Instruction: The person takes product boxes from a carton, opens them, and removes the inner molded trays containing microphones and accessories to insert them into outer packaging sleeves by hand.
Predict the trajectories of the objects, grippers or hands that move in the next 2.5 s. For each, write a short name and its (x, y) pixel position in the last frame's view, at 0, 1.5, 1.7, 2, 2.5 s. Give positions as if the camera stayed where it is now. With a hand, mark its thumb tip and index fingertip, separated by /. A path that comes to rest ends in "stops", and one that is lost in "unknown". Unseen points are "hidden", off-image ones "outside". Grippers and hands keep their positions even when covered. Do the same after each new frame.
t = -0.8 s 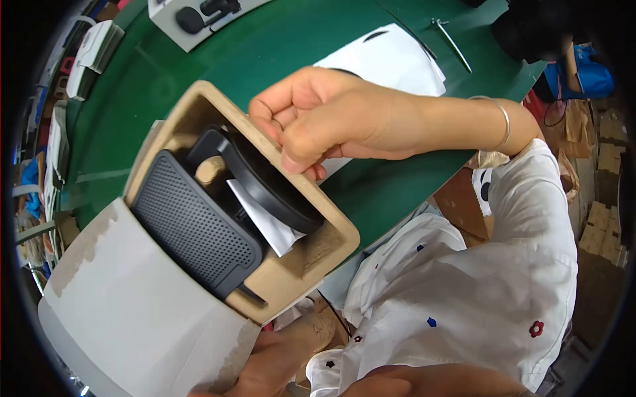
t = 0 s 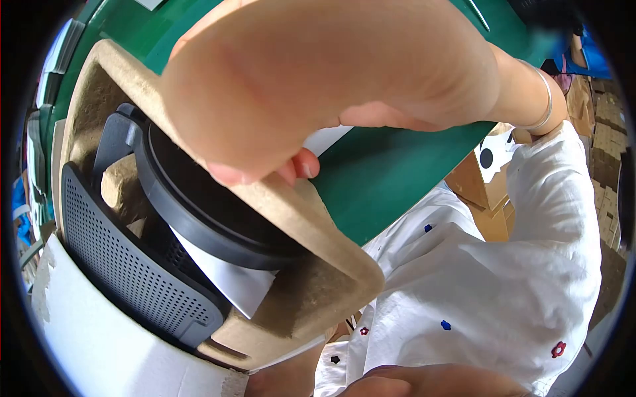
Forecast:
molded pulp tray with black microphone parts: (194, 218) (145, 240) (140, 248) (139, 251) (154, 284)
right hand: (210, 179)/(263, 175) (185, 179)/(267, 187) (189, 192)/(260, 193) (208, 204)/(272, 183) (199, 212)/(219, 175)

